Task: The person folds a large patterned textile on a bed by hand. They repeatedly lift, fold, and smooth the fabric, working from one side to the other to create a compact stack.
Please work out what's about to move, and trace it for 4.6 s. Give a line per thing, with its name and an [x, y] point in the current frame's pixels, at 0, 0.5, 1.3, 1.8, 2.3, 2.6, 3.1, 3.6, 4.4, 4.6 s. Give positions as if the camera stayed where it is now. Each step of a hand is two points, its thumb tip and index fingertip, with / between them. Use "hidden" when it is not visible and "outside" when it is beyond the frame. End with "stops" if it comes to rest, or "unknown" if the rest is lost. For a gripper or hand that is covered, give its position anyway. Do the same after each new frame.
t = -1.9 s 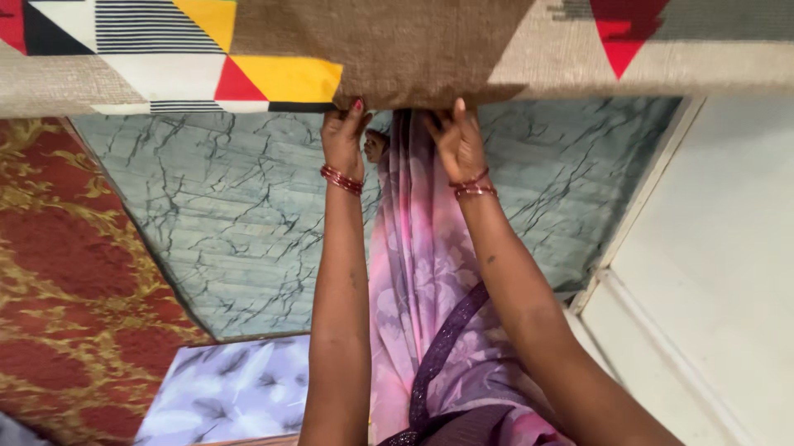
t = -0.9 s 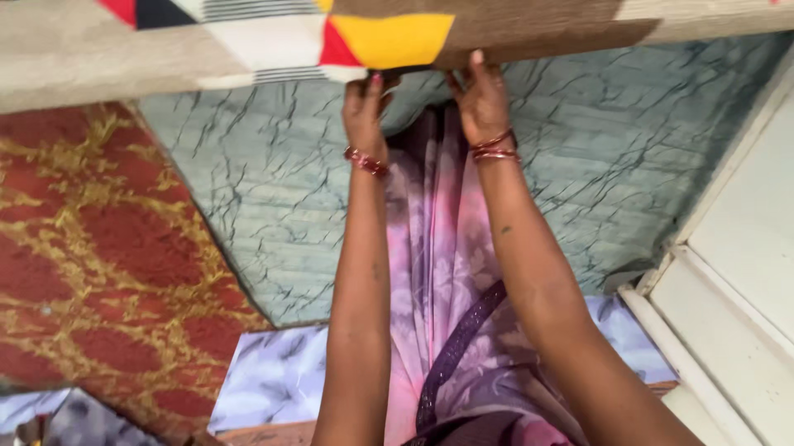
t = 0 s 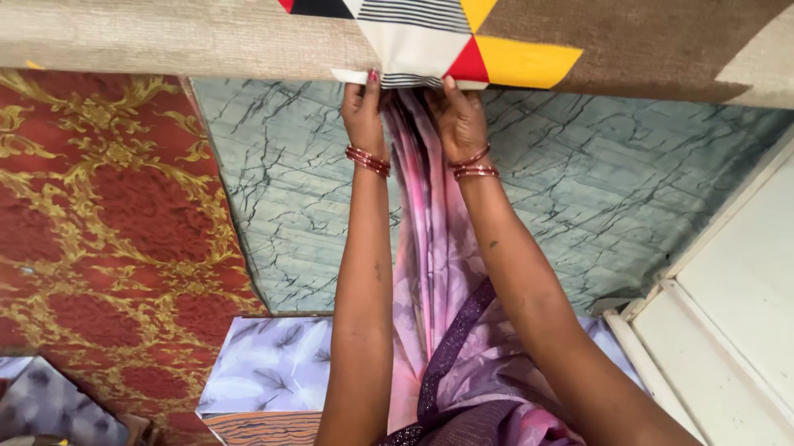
brown bedsheet with colorful geometric pattern: [416, 42] [416, 16] [330, 30] [296, 23] outside outside outside outside outside outside
left hand: [370, 74]/[371, 63] [312, 80]/[309, 70] [232, 81]/[233, 71] [181, 72]/[188, 70] [91, 64]/[94, 53] [23, 61]/[38, 54] outside outside outside outside
right hand: [450, 83]/[454, 66] [383, 92]/[373, 90] [316, 80]/[320, 68] [248, 71]/[258, 56] [168, 65]/[174, 60] [123, 68]/[131, 55] [76, 71]/[83, 64] outside outside outside

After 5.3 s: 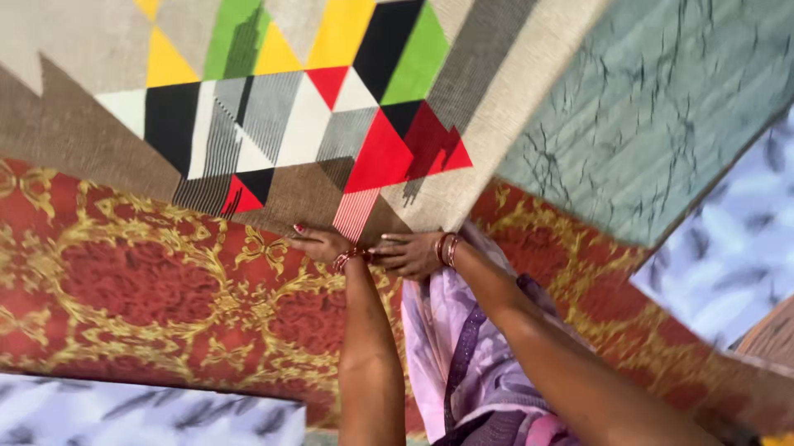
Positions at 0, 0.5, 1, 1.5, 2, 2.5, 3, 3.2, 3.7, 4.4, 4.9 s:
brown bedsheet with colorful geometric pattern: [298, 105] [281, 104] [295, 115] [315, 129] [335, 122] [309, 121] [266, 123] [266, 133] [272, 139] [272, 144] [270, 151]
left hand: [299, 227]/[282, 235] [291, 225]/[279, 229] [286, 224]/[275, 224] [282, 221]/[266, 222] [296, 214]/[277, 217] [298, 214]/[278, 214] [314, 237]/[311, 227] [314, 239]/[312, 229] [337, 246]/[337, 234] [337, 243]/[336, 237] [343, 246]/[340, 241]
right hand: [408, 279]/[395, 269] [405, 279]/[390, 269] [443, 261]/[446, 253] [429, 250]/[416, 252] [428, 270]/[417, 254] [406, 261]/[412, 260] [389, 267]/[398, 263] [390, 264]/[400, 264] [427, 272]/[423, 262] [416, 270]/[415, 264] [430, 270]/[424, 259]

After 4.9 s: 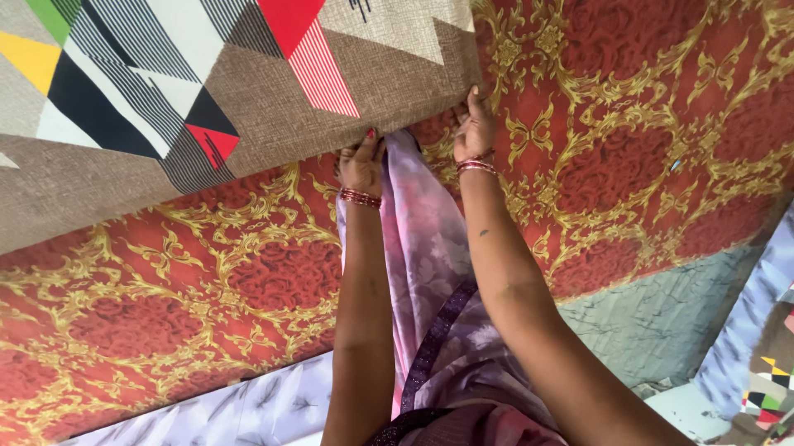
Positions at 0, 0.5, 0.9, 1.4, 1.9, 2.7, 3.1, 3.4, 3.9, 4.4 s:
brown bedsheet with colorful geometric pattern: [217, 89] [212, 90] [211, 90] [221, 98] [224, 96] [180, 116] [153, 134] [139, 143] [131, 132] [112, 132]
left hand: [369, 135]/[361, 132] [333, 145]/[324, 142] [323, 152]/[311, 150] [308, 155]/[301, 157] [325, 149]/[320, 147] [292, 162]/[286, 155] [213, 180]/[209, 177] [204, 184]/[199, 185] [148, 207]/[147, 200] [112, 217]/[112, 211]
right hand: [476, 88]/[470, 85] [436, 115]/[436, 105] [427, 121]/[426, 112] [399, 124]/[407, 119] [476, 86]/[472, 85] [435, 113]/[434, 105] [320, 148]/[328, 138] [306, 154]/[312, 146] [249, 174]/[256, 171] [207, 194]/[208, 186]

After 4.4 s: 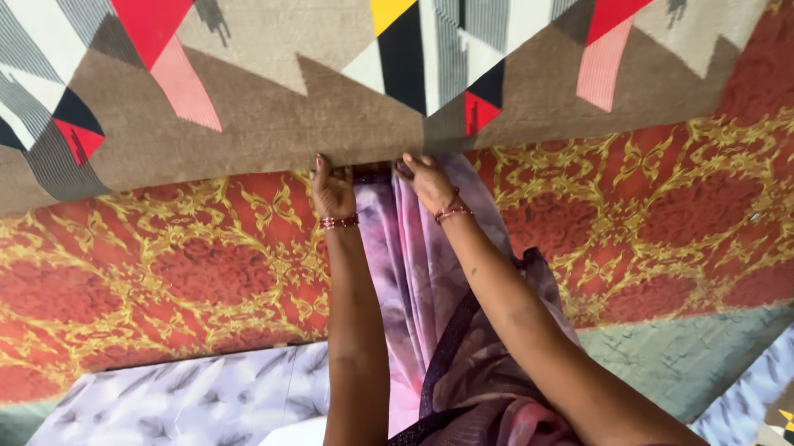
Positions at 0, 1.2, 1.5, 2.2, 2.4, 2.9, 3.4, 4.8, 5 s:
brown bedsheet with colorful geometric pattern: [347, 84] [224, 112] [211, 98] [141, 122] [107, 123] [50, 129] outside outside outside
left hand: [323, 163]/[319, 157] [227, 174]/[220, 167] [206, 176]/[202, 170] [140, 196]/[140, 186] [100, 190]/[106, 182] [38, 192]/[55, 186] outside outside outside
right hand: [408, 158]/[406, 151] [298, 166]/[307, 160] [290, 171]/[300, 171] [236, 186]/[243, 175] [193, 183]/[200, 173] [140, 183]/[152, 186] [173, 232]/[199, 213] [130, 188]/[104, 152] [146, 183]/[127, 150]

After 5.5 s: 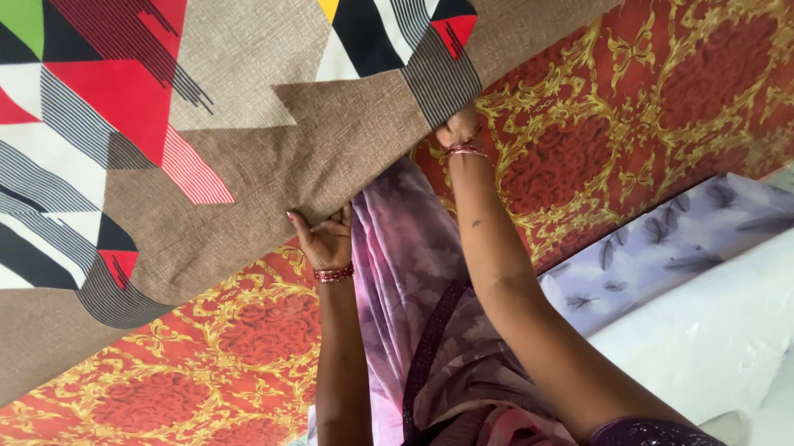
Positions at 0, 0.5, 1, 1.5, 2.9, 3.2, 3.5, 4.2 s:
brown bedsheet with colorful geometric pattern: [217, 136] [236, 123] [236, 119] [252, 106] [253, 120] [225, 147] [233, 148] [220, 137]
left hand: [290, 220]/[300, 195] [329, 206]/[351, 193] [434, 89]/[425, 66] [448, 84]/[444, 83] [432, 136]/[443, 99] [430, 154]/[424, 114] [304, 204]/[274, 190] [223, 211]/[177, 219]
right hand: [439, 84]/[436, 78] [479, 85]/[479, 72] [469, 78]/[461, 71] [470, 61]/[455, 57] [544, 69]/[514, 76] [487, 80]/[478, 80] [401, 150]/[387, 152] [319, 213]/[316, 209]

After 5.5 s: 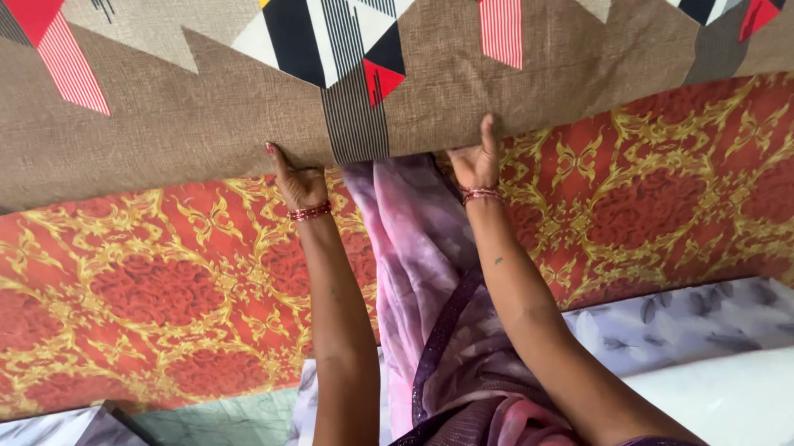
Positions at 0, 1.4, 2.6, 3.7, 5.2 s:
brown bedsheet with colorful geometric pattern: [347, 81] [205, 111] [163, 91] [120, 110] [77, 101]
left hand: [271, 152]/[276, 145] [162, 166]/[163, 156] [3, 181]/[22, 165] outside outside
right hand: [491, 129]/[482, 111] [354, 132]/[363, 121] [288, 132]/[303, 120] [293, 163]/[315, 137] [49, 195]/[26, 192]

